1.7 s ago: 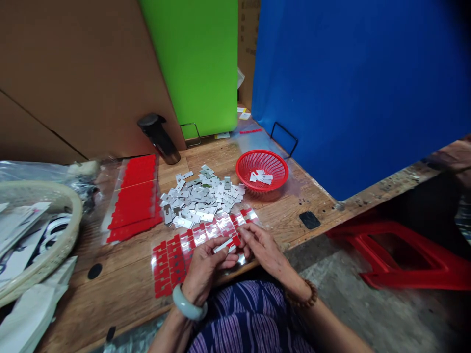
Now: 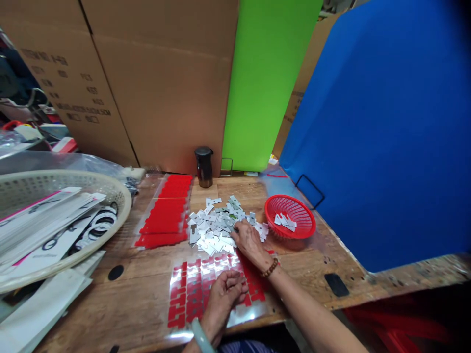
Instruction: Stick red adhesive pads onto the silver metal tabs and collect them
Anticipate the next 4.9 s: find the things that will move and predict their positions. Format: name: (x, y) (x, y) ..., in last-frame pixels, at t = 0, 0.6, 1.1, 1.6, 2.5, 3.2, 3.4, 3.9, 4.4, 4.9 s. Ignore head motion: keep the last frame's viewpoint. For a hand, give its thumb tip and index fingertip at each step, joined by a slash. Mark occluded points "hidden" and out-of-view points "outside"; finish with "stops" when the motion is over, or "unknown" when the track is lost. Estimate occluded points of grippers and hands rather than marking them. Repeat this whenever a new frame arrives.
silver metal tab: hidden (242, 263) (253, 280) (255, 291) (245, 258) (247, 258) (247, 257) (252, 280) (255, 284) (257, 284)
red adhesive pad: hidden hidden hidden hidden hidden (264, 263) (267, 265) (262, 279) (262, 284) (263, 284)
left hand: (245, 282)/(239, 276) (241, 263)/(236, 259) (256, 278)/(249, 275) (259, 290)/(252, 288) (248, 262)/(243, 253) (252, 263)/(246, 255) (250, 264)/(246, 255) (259, 289)/(254, 274) (264, 295)/(256, 277) (267, 294)/(258, 278)
right hand: (234, 233)/(233, 233) (251, 259)/(252, 268) (263, 288)/(259, 279) (272, 291)/(266, 274) (268, 259)/(263, 258) (267, 268)/(266, 273) (269, 266)/(269, 270) (269, 277)/(270, 278) (269, 282)/(270, 285) (271, 283)/(271, 285)

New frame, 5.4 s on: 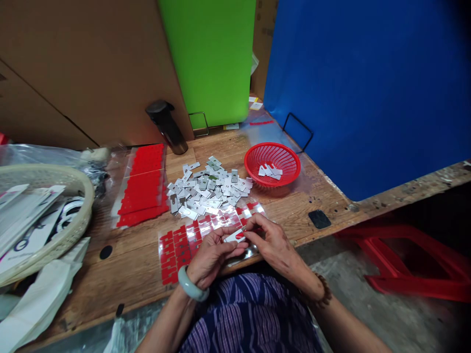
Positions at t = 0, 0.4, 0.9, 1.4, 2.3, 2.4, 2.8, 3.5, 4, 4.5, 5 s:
silver metal tab: (235, 237) (235, 237) (236, 237) (235, 237) (232, 235) (232, 234) (233, 237) (233, 238) (230, 240) (228, 243) (225, 244)
left hand: (242, 243)/(238, 230) (243, 243)/(238, 230) (242, 244)/(238, 230) (241, 243)/(238, 230) (241, 237)/(235, 229) (241, 237)/(235, 229) (243, 240)/(236, 232) (243, 241)/(237, 232) (237, 242)/(233, 233) (236, 247)/(231, 237) (233, 247)/(229, 238)
right hand: (249, 233)/(248, 235) (249, 233)/(248, 235) (248, 233)/(248, 235) (247, 233)/(248, 235) (249, 236)/(247, 239) (250, 234)/(249, 238) (251, 231)/(249, 235) (250, 231)/(247, 234) (245, 232)/(242, 234) (243, 229)/(241, 236) (237, 233)/(240, 241)

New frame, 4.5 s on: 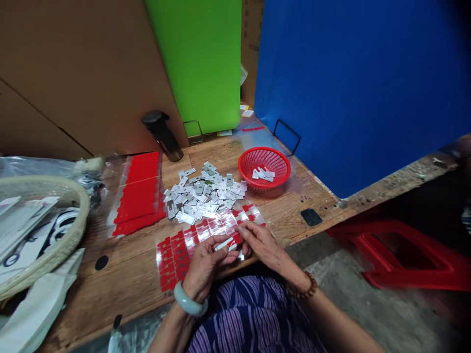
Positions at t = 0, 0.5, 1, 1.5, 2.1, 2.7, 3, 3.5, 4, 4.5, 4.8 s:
silver metal tab: (225, 244) (223, 245) (257, 175) hidden hidden hidden hidden hidden hidden hidden hidden
red adhesive pad: (233, 242) (232, 241) (260, 183) hidden hidden hidden hidden hidden hidden hidden hidden
silver metal tab: hidden hidden hidden hidden (222, 181) (226, 233) (230, 237) (228, 235) (226, 230) (228, 227) (230, 226)
left hand: (234, 247)/(229, 239) (230, 248)/(227, 239) (222, 239)/(221, 234) (223, 240)/(221, 235) (222, 237)/(220, 234) (224, 230)/(220, 229) (230, 236)/(227, 233) (229, 236)/(226, 234) (228, 232)/(224, 226) (232, 230)/(227, 223) (232, 230)/(228, 223)
right hand: (240, 229)/(238, 237) (234, 233)/(237, 241) (257, 194)/(255, 195) (227, 184)/(227, 184) (231, 187)/(224, 185) (235, 239)/(232, 227) (239, 240)/(235, 234) (259, 225)/(253, 219) (252, 225)/(249, 225) stops

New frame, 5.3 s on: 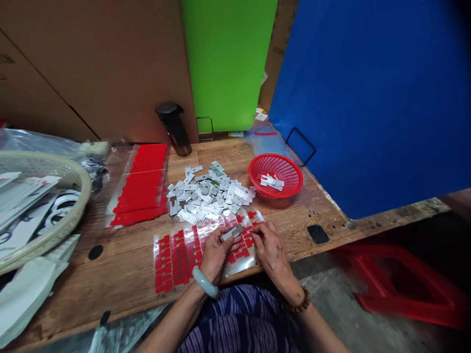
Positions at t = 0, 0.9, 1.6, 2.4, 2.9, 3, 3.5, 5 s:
silver metal tab: (233, 233) (233, 235) (231, 243) (231, 243) (230, 242) (230, 242) (228, 240) (227, 244)
red adhesive pad: (252, 232) (245, 239) (235, 242) (236, 242) (236, 242) (236, 242) (234, 240) (235, 244)
left hand: (236, 236)/(232, 230) (234, 243)/(232, 231) (234, 249)/(233, 235) (236, 248)/(233, 234) (236, 246)/(234, 234) (236, 245)/(233, 235) (235, 243)/(229, 235) (237, 246)/(230, 236)
right hand: (258, 235)/(252, 235) (252, 237)/(254, 240) (245, 240)/(244, 242) (246, 240)/(243, 242) (246, 240)/(243, 244) (245, 241)/(243, 243) (242, 244)/(241, 248) (244, 238)/(241, 240)

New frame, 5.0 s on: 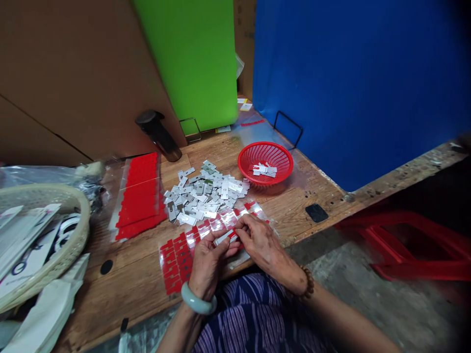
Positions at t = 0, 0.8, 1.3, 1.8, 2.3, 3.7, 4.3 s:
right hand: (240, 229)/(237, 232) (238, 230)/(236, 234) (244, 219)/(239, 222) (235, 227)/(235, 232) (234, 232)/(231, 229) (230, 229)/(230, 232) (231, 228)/(229, 231)

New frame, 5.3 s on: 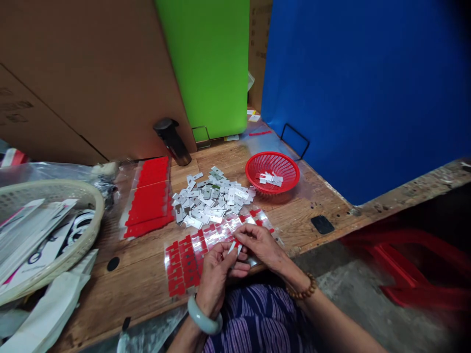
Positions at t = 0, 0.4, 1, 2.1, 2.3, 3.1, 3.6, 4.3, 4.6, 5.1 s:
silver metal tab: (235, 249) (236, 257) (239, 281) (233, 312) (236, 289) (276, 181) stops
red adhesive pad: (237, 243) (242, 250) (244, 278) (249, 321) (249, 294) (280, 190) hidden hidden hidden hidden
silver metal tab: hidden hidden hidden hidden hidden hidden hidden (229, 227) (227, 253) (233, 271)
left hand: (242, 248)/(239, 249) (243, 256)/(242, 259) (241, 278)/(243, 283) (247, 312)/(242, 311) (244, 287)/(241, 285) unknown
right hand: (235, 234)/(237, 240) (245, 235)/(241, 249) (246, 274)/(248, 271) (248, 318)/(253, 313) (248, 295)/(252, 287) (278, 197)/(274, 193) (233, 204)/(229, 194) (234, 216)/(237, 219) (230, 248)/(230, 241) (242, 273)/(239, 266)

